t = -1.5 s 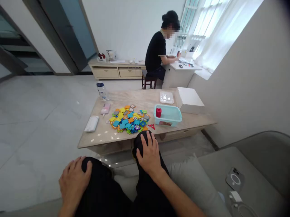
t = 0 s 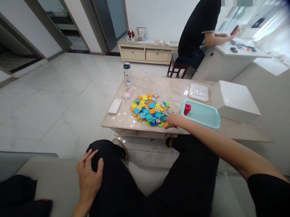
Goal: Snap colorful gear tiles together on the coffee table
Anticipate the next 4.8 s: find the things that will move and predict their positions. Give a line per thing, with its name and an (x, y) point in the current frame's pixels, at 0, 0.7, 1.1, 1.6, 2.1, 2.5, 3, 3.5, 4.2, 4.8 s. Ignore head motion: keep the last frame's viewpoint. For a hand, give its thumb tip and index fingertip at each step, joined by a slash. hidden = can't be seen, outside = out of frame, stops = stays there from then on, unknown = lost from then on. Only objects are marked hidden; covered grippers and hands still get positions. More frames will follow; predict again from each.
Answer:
yellow gear tile: hidden hidden hidden hidden hidden (132, 105) (132, 105) (132, 105) (132, 105) (140, 108)
left hand: (99, 160)/(97, 151) (155, 122)/(150, 113) (156, 108)/(153, 105) (128, 107)/(128, 106) (127, 106)/(128, 106) (131, 112)/(131, 111) unknown
right hand: (166, 130)/(172, 128) (161, 122)/(166, 123) (163, 119)/(167, 119) (154, 110)/(156, 107) (154, 113)/(156, 109) (154, 110)/(155, 108) (141, 114)/(136, 111) (149, 116)/(147, 116) (155, 118)/(156, 116) (157, 118)/(158, 117)

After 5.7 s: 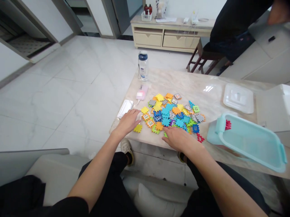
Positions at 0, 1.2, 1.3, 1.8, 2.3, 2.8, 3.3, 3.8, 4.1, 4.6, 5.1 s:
yellow gear tile: (145, 110) hidden hidden (151, 122) (150, 120) (143, 126) stops
left hand: (140, 120)/(142, 112) (161, 115)/(157, 112) (160, 116)/(157, 113) (148, 120)/(149, 118) (141, 114)/(139, 111) (124, 105)/(124, 104) (125, 105)/(125, 103) (127, 105)/(128, 104) stops
right hand: (164, 137)/(164, 133) (162, 123)/(162, 115) (156, 122)/(156, 113) (144, 127)/(142, 118) (143, 124)/(145, 114) (137, 131)/(142, 127) (138, 132)/(142, 129) (136, 131)/(141, 128) (137, 131)/(142, 128) (135, 131)/(140, 125) (138, 131)/(142, 128)

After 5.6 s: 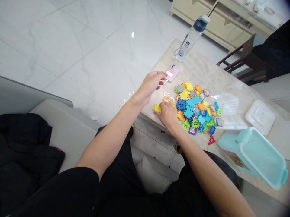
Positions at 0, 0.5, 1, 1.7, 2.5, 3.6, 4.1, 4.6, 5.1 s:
yellow gear tile: (156, 108) (156, 108) (157, 109) (157, 110) (219, 112) (208, 108) stops
yellow gear tile: (158, 108) (158, 108) (158, 108) (158, 109) (219, 112) (209, 108) stops
left hand: (167, 78)/(167, 77) (167, 78)/(167, 77) (168, 77)/(168, 77) (169, 78)/(168, 78) (227, 111)/(225, 111) (215, 115)/(217, 106) (215, 116)/(216, 106) (220, 115)/(219, 105) (221, 115)/(216, 105)
right hand: (156, 111)/(160, 108) (155, 111)/(160, 106) (155, 110)/(160, 108) (155, 111)/(161, 110) (211, 116)/(216, 105) (208, 115)/(210, 102) (207, 116)/(211, 101) (210, 116)/(214, 100) (206, 116)/(211, 100)

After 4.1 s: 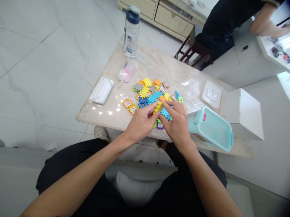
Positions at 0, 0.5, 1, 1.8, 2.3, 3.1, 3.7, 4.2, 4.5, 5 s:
yellow gear tile: (157, 107) (158, 107) (156, 107) (155, 108) (152, 109) (139, 106) (130, 107) (138, 105) (139, 112) (140, 109)
yellow gear tile: (159, 106) (160, 106) (158, 106) (156, 107) (153, 108) (141, 106) (132, 107) (140, 105) (140, 112) (141, 109)
left hand: (163, 114)/(164, 102) (166, 112)/(166, 101) (165, 112)/(163, 101) (164, 113)/(162, 103) (160, 112)/(159, 104) (141, 107)/(135, 106) (132, 109)/(129, 107) (141, 109)/(136, 104) (142, 114)/(139, 109) (142, 112)/(139, 107)
right hand: (161, 114)/(158, 99) (164, 113)/(160, 97) (159, 115)/(156, 99) (159, 115)/(155, 99) (154, 116)/(153, 99) (141, 110)/(142, 109) (136, 109)/(137, 104) (140, 111)/(142, 98) (138, 118)/(134, 102) (138, 116)/(134, 100)

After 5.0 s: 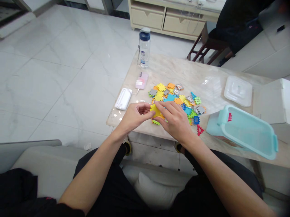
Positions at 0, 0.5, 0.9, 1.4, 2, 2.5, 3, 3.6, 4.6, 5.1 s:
yellow gear tile: (156, 111) (157, 111) (157, 112) (156, 111) (156, 112) (147, 113) (138, 119) (138, 119) hidden hidden
yellow gear tile: (157, 111) (158, 111) (157, 112) (157, 111) (157, 112) (147, 113) (139, 119) (138, 119) hidden hidden
left hand: (158, 113)/(155, 109) (160, 113)/(156, 112) (160, 114)/(156, 113) (162, 114)/(156, 114) (160, 114)/(156, 113) (147, 115)/(144, 116) (139, 120)/(136, 118) (134, 119)/(131, 118) (124, 107)/(126, 110) (124, 108)/(126, 110)
right hand: (155, 118)/(151, 103) (156, 117)/(152, 102) (156, 119)/(151, 103) (157, 118)/(153, 103) (156, 118)/(152, 103) (160, 112)/(158, 105) (167, 109)/(164, 108) (166, 111)/(161, 109) (159, 89)/(159, 84) (160, 92)/(163, 84)

